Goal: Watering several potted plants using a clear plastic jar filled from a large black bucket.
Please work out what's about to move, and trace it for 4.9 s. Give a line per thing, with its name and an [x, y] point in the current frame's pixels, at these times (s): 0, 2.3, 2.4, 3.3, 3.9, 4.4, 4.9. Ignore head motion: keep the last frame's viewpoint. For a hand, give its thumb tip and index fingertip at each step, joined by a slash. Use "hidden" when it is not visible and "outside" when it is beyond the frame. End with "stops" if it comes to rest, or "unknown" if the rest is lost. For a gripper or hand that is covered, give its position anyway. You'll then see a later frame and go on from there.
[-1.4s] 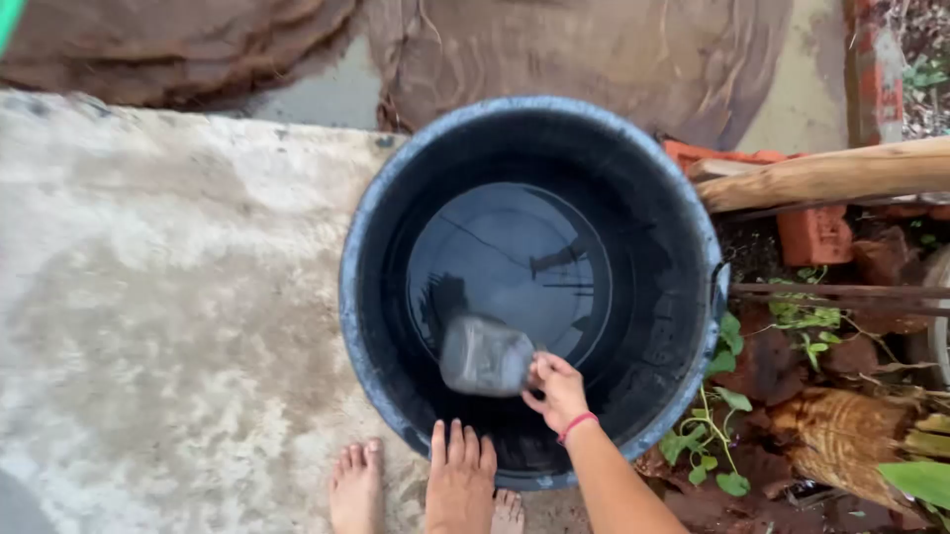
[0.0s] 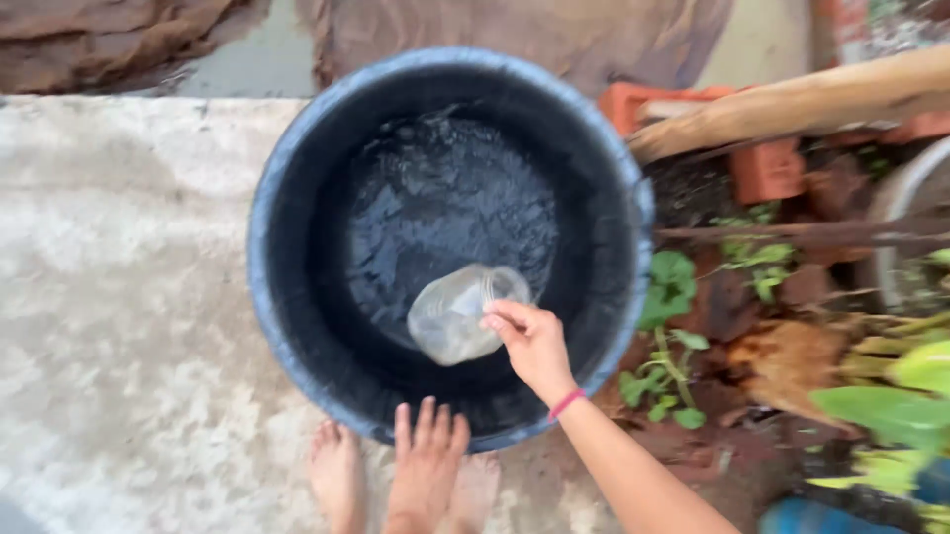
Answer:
clear plastic jar: [465, 314] outside outside hidden hidden hidden outside
left hand: [454, 452]/[458, 416] outside unknown

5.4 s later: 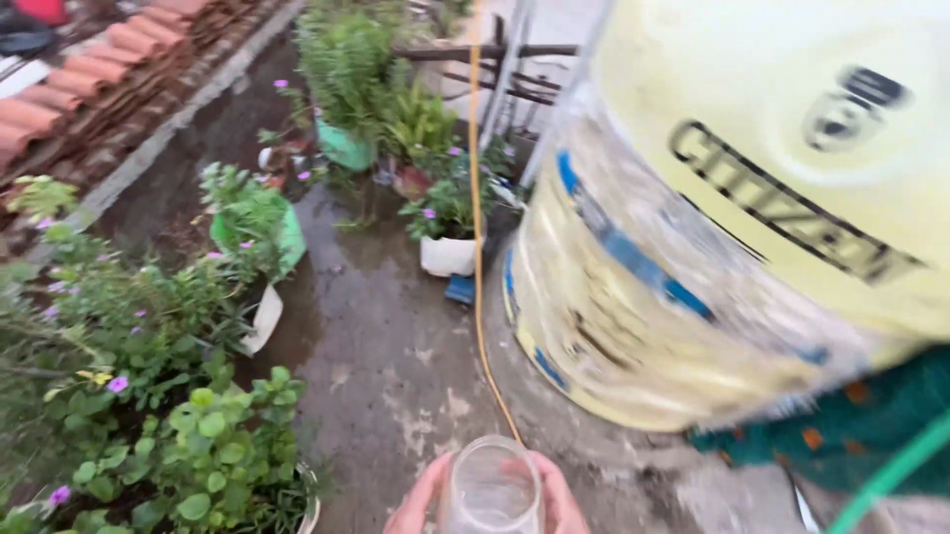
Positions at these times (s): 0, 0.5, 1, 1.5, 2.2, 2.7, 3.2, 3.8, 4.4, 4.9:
clear plastic jar: [491, 494] [468, 321] [472, 263] [460, 169] [458, 101] [396, 117] [372, 103] [366, 104] [369, 103] [363, 84]
left hand: [451, 511]/[445, 457] [420, 315]/[431, 308] [417, 231]/[424, 224] [431, 168]/[423, 163] [454, 100]/[426, 95] [365, 125]/[367, 135] [303, 160]/[313, 162] [327, 169]/[331, 171] [329, 181]/[330, 181] [308, 171]/[312, 171]
right hand: [529, 520]/[522, 451] [495, 310]/[481, 313] [495, 248]/[481, 252] [473, 164]/[476, 157] [468, 118]/[461, 100] [409, 120]/[391, 107] [383, 109]/[367, 90] [381, 109]/[360, 89] [379, 106]/[366, 89] [377, 95]/[363, 62]

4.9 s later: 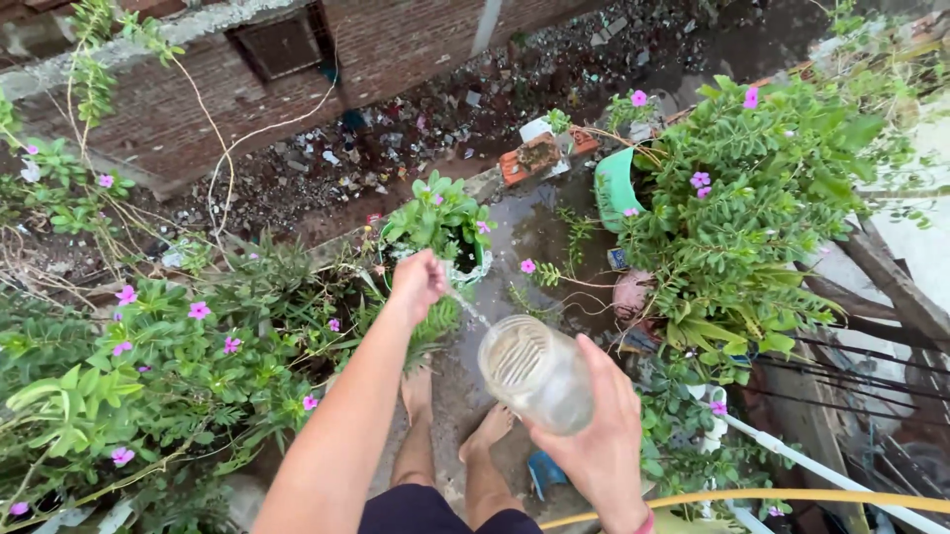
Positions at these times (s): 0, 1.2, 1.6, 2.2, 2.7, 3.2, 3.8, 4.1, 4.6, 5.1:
clear plastic jar: [537, 377] [566, 377] [532, 385] [474, 456] [414, 429] [341, 400] [403, 369] [351, 367] [376, 357] [357, 337]
left hand: [432, 254]/[433, 264] [383, 265]/[391, 257] [296, 425]/[297, 413] [441, 527]/[430, 400] [407, 492]/[363, 379] [356, 461]/[295, 356] [369, 412]/[369, 311] [304, 363]/[298, 320] [339, 372]/[351, 305] [355, 384]/[295, 285]
right hand: [535, 421]/[587, 337] [554, 415]/[614, 338] [530, 427]/[568, 345] [484, 501]/[529, 401] [443, 317]/[451, 341] [448, 262]/[448, 273] [437, 298]/[435, 313] [435, 243]/[438, 272] [427, 281]/[424, 293] [429, 261]/[431, 273]

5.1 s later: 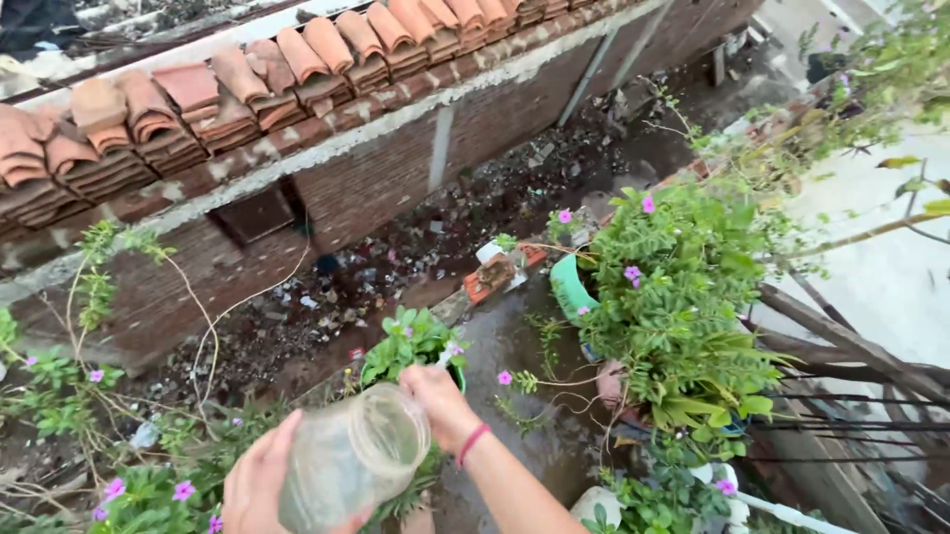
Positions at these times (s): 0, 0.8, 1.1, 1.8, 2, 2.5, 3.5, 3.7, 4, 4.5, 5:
clear plastic jar: [353, 460] [367, 447] [358, 439] [358, 477] [423, 471] [446, 493] [490, 370] [474, 371] [524, 378] [505, 367] [497, 359]
left hand: [354, 509]/[294, 419] [349, 448]/[358, 399] [348, 467]/[316, 399] [367, 497]/[300, 422] [413, 471]/[390, 441] [441, 521]/[389, 457] [470, 386]/[465, 387] [455, 398]/[469, 383] [527, 421]/[449, 383] [496, 399]/[476, 373] [481, 395]/[482, 355]
right hand: [413, 374]/[417, 385] [424, 386]/[420, 397] [407, 359]/[414, 370] [436, 340]/[430, 351] [437, 364]/[436, 380] [435, 314]/[457, 328] [402, 320]/[421, 326] [391, 323]/[414, 325] [387, 310]/[412, 300] [392, 301]/[417, 299] [385, 321]/[406, 311]

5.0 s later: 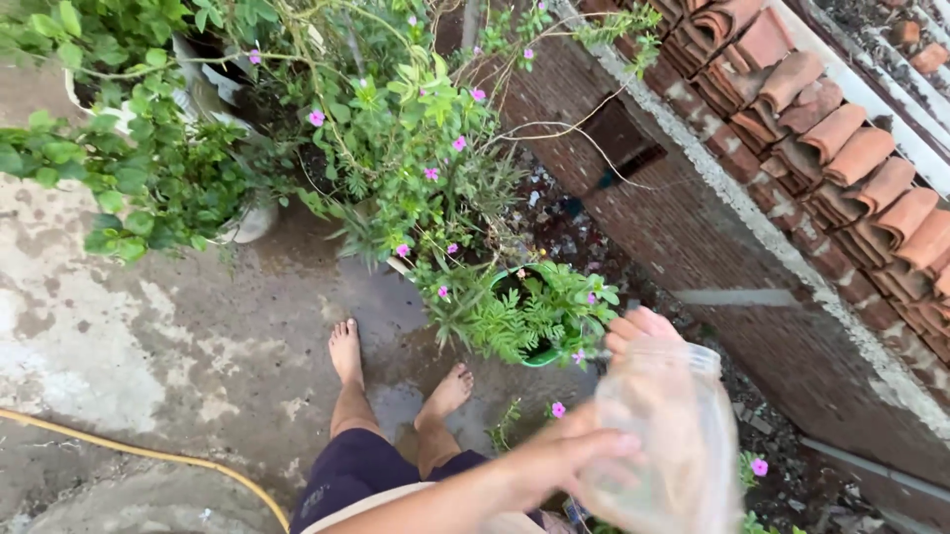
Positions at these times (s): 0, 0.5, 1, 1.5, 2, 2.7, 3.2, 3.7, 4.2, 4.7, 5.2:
clear plastic jar: [659, 441] [661, 454] [667, 432] [425, 318] [187, 321] [332, 331] [142, 369] [48, 342] outside outside outside
left hand: [628, 435]/[642, 418] [630, 495]/[623, 414] [638, 417]/[649, 422] [372, 317]/[442, 304] [134, 344]/[273, 292] [257, 349]/[346, 325] [108, 396]/[168, 359] [8, 368]/[63, 339] outside outside outside
right hand: [625, 304]/[640, 322] [655, 298]/[677, 320] [631, 311]/[647, 334] [636, 291]/[649, 317] [637, 308]/[637, 301] [558, 331]/[538, 328] [119, 385]/[179, 281] [19, 330]/[52, 260] outside outside outside

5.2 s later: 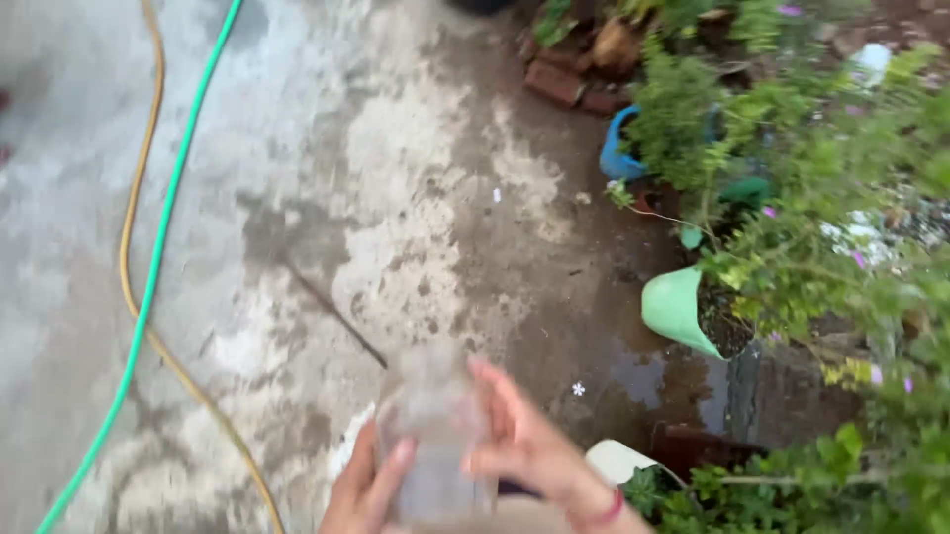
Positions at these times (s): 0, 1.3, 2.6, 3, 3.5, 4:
clear plastic jar: [435, 438] outside outside outside outside outside
large black bucket: [478, 4] [478, 4] [478, 4] outside outside outside
left hand: [407, 450]/[401, 409] outside outside outside outside outside
right hand: [468, 476]/[470, 374] outside outside outside outside outside

